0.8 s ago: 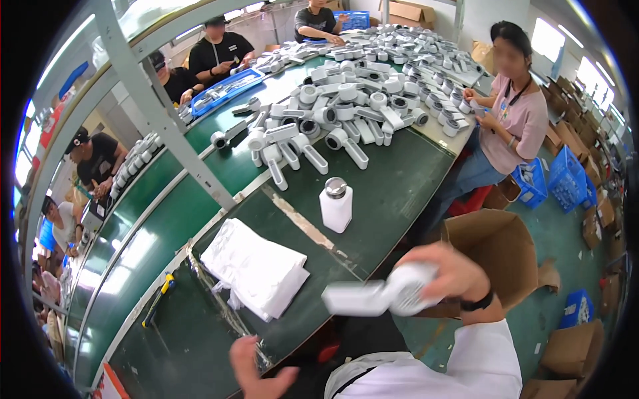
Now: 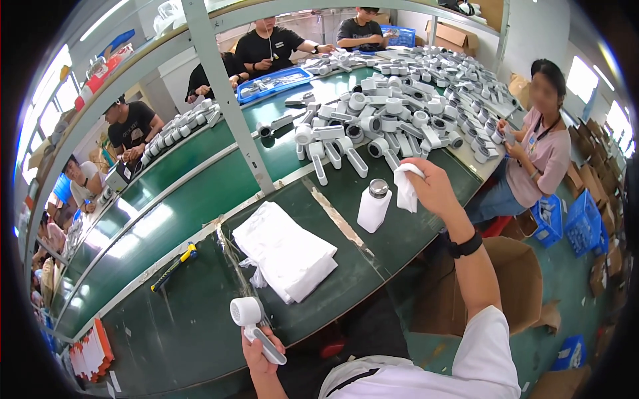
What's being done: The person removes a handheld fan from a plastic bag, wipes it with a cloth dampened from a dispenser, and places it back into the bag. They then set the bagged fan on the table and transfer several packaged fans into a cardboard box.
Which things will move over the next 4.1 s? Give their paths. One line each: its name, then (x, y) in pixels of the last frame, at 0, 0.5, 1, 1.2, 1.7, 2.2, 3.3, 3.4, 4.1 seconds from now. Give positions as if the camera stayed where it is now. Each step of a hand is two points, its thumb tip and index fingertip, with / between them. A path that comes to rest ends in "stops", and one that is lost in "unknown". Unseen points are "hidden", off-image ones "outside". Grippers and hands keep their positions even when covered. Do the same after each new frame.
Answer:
white handheld fan: (254, 327) (251, 327) (250, 327) (282, 313) (334, 261) (294, 301) (254, 321) stops
white wiping cloth: (405, 186) (388, 185) (386, 193) (384, 194) (388, 193) (402, 185) (377, 188) stops
left hand: (254, 338)/(252, 319) (252, 337)/(247, 318) (255, 337)/(247, 319) (303, 324)/(290, 302) (357, 268)/(344, 258) (317, 309)/(301, 292) (272, 325)/(257, 310) stops
right hand: (411, 174)/(403, 165) (374, 189)/(384, 174) (377, 192)/(381, 187) (378, 191)/(381, 190) (383, 179)/(388, 194) (406, 182)/(400, 168) (385, 189)/(376, 185) stops

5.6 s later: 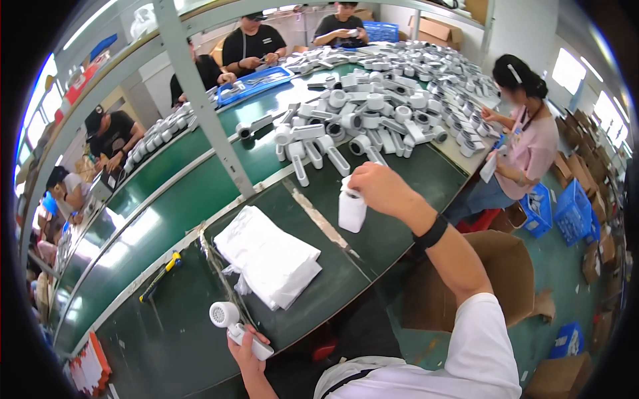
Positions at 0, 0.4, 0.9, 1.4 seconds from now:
white handheld fan: (236, 328) (238, 330) (239, 333) (220, 326)
white wiping cloth: (348, 184) (351, 184) (355, 182) (363, 179)
left hand: (248, 333)/(239, 324) (251, 333)/(240, 323) (250, 334)/(241, 324) (236, 326)/(227, 325)
right hand: (360, 190)/(354, 190) (363, 190)/(354, 188) (365, 186)/(358, 185) (375, 165)/(370, 161)

